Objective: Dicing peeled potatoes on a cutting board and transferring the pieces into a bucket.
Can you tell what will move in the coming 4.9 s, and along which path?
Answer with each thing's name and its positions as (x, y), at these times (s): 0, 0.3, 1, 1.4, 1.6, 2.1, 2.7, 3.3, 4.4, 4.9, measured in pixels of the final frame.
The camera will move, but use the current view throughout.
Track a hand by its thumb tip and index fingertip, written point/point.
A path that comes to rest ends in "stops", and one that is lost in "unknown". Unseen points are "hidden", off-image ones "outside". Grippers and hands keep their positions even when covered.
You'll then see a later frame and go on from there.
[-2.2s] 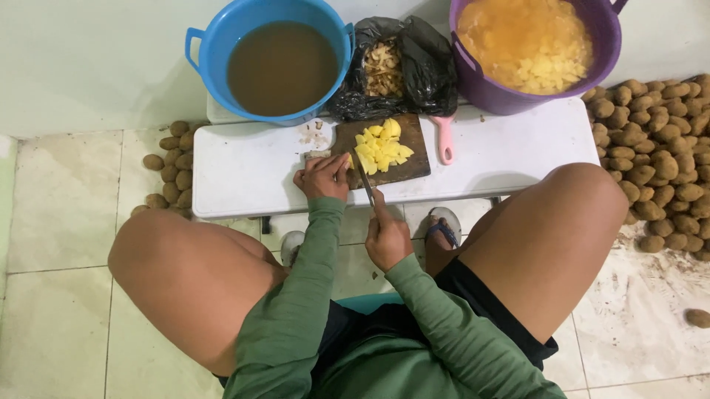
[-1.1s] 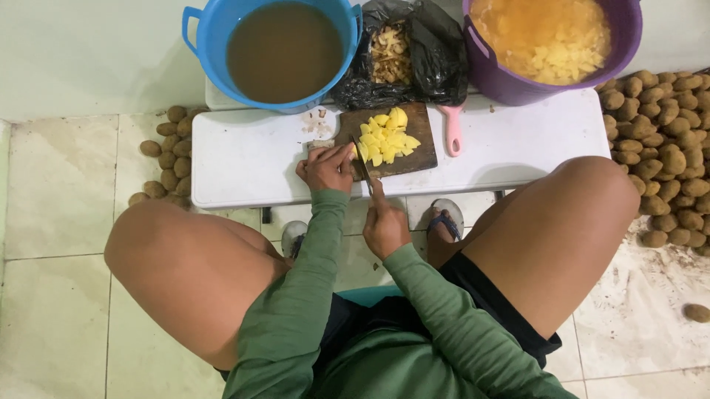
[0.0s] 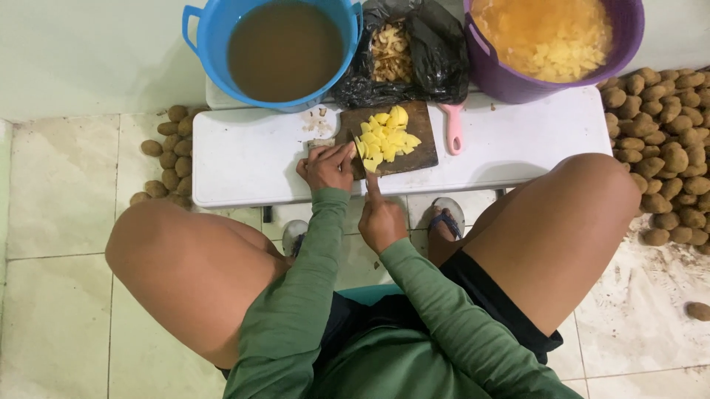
kitchen knife: (365, 167) (374, 174) (366, 169) (366, 168) (365, 168) (373, 168) (398, 175) (384, 183) (374, 172) (370, 170)
left hand: (351, 150)/(350, 143) (350, 148)/(347, 142) (348, 150)/(347, 144) (347, 148)/(347, 144) (348, 148)/(347, 144) (351, 149)/(349, 142) (378, 140)/(351, 108) (350, 156)/(349, 149) (342, 151)/(342, 149) (343, 154)/(343, 150)
right hand: (371, 204)/(371, 171) (384, 206)/(379, 175) (377, 206)/(375, 174) (373, 206)/(372, 173) (371, 203)/(370, 171) (385, 203)/(381, 172) (419, 206)/(405, 186) (399, 209)/(399, 184) (388, 206)/(382, 177) (381, 200)/(377, 172)

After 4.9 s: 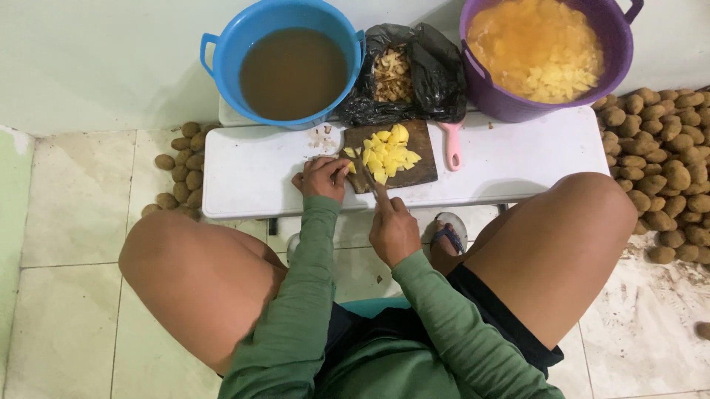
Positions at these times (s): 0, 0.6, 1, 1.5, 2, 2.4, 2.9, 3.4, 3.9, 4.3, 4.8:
kitchen knife: (372, 183) (367, 177) (373, 177) (382, 192) (370, 176) (388, 178) (412, 192) (375, 174) (369, 175) stops
small peeled potato piece: (351, 167) (351, 169) (351, 167) (346, 166) (353, 169) (353, 168) (365, 144) (356, 164) stops
left hand: (346, 168)/(346, 164) (345, 167)/(346, 165) (345, 167)/(347, 164) (341, 168)/(341, 164) (348, 170)/(349, 167) (372, 161)/(357, 143) (359, 143)/(357, 143) (352, 168)/(350, 163) stops
right hand: (381, 211)/(378, 185) (377, 198)/(373, 176) (381, 205)/(379, 179) (400, 233)/(394, 201) (382, 210)/(380, 181) (404, 217)/(388, 191) (423, 229)/(419, 193) (385, 202)/(387, 180) (376, 206)/(376, 181) (376, 210)/(372, 182) (373, 210)/(370, 180)

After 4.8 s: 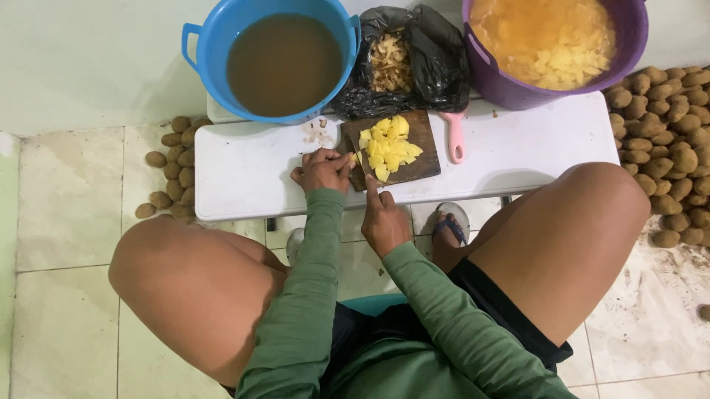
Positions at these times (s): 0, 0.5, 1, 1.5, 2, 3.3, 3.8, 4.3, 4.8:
kitchen knife: (364, 170) (377, 185) (371, 177) (369, 177) (366, 176) (406, 179) (369, 179) (365, 174) (363, 178)
right hand: (373, 207)/(369, 176) (390, 220)/(388, 191) (384, 215)/(380, 186) (381, 214)/(377, 185) (377, 214)/(373, 182) (422, 223)/(420, 191) (383, 216)/(379, 184) (381, 212)/(375, 182) (376, 218)/(369, 183)

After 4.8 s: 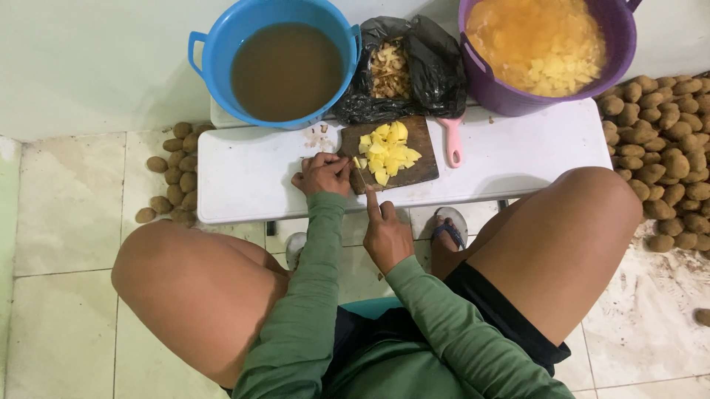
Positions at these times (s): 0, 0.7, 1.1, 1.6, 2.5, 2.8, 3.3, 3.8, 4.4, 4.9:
kitchen knife: (363, 182) (368, 178) (384, 176) (414, 184) (374, 174) (369, 178) (363, 171) (373, 176) (366, 178) (363, 180)
left hand: (346, 162)/(347, 161) (350, 163)/(349, 161) (367, 161)/(346, 139) (361, 146)/(350, 134) (348, 164)/(347, 161) (348, 165)/(347, 162) (351, 164)/(350, 161) (351, 162)/(349, 158) stops
right hand: (376, 222)/(368, 187) (385, 218)/(380, 190) (402, 210)/(386, 188) (434, 221)/(422, 195) (386, 213)/(380, 179) (384, 218)/(375, 181) (378, 211)/(369, 178) (388, 213)/(387, 182) (380, 217)/(376, 187) (374, 219)/(370, 185)

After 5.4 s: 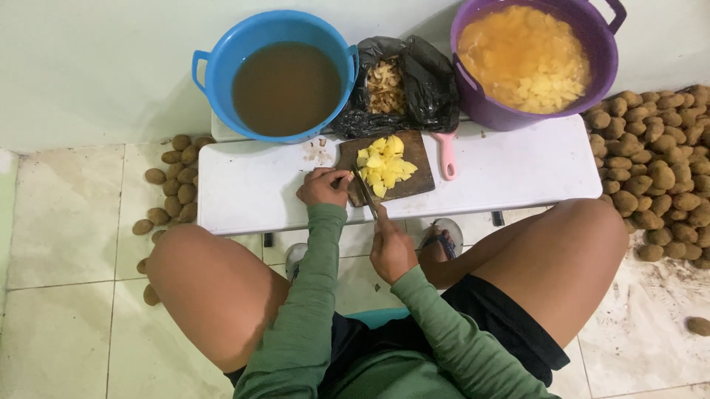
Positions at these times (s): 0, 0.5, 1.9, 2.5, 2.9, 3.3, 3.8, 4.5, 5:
kitchen knife: (368, 196) (367, 193) (362, 192) (362, 197) (362, 197) (374, 195) (396, 202) (400, 202) (453, 194)
left hand: (347, 175)/(347, 173) (346, 175)/(346, 174) (346, 174)/(347, 175) (344, 176)/(344, 176) (347, 176)/(346, 176) (349, 173)/(349, 173) (369, 166)/(345, 150) (376, 148)/(381, 139) (395, 136)/(382, 132)
right hand: (380, 234)/(379, 205) (378, 232)/(376, 200) (374, 234)/(371, 201) (374, 237)/(369, 205) (374, 236)/(370, 203) (390, 227)/(376, 203) (419, 239)/(402, 221) (417, 232)/(414, 208) (459, 219)/(465, 197)

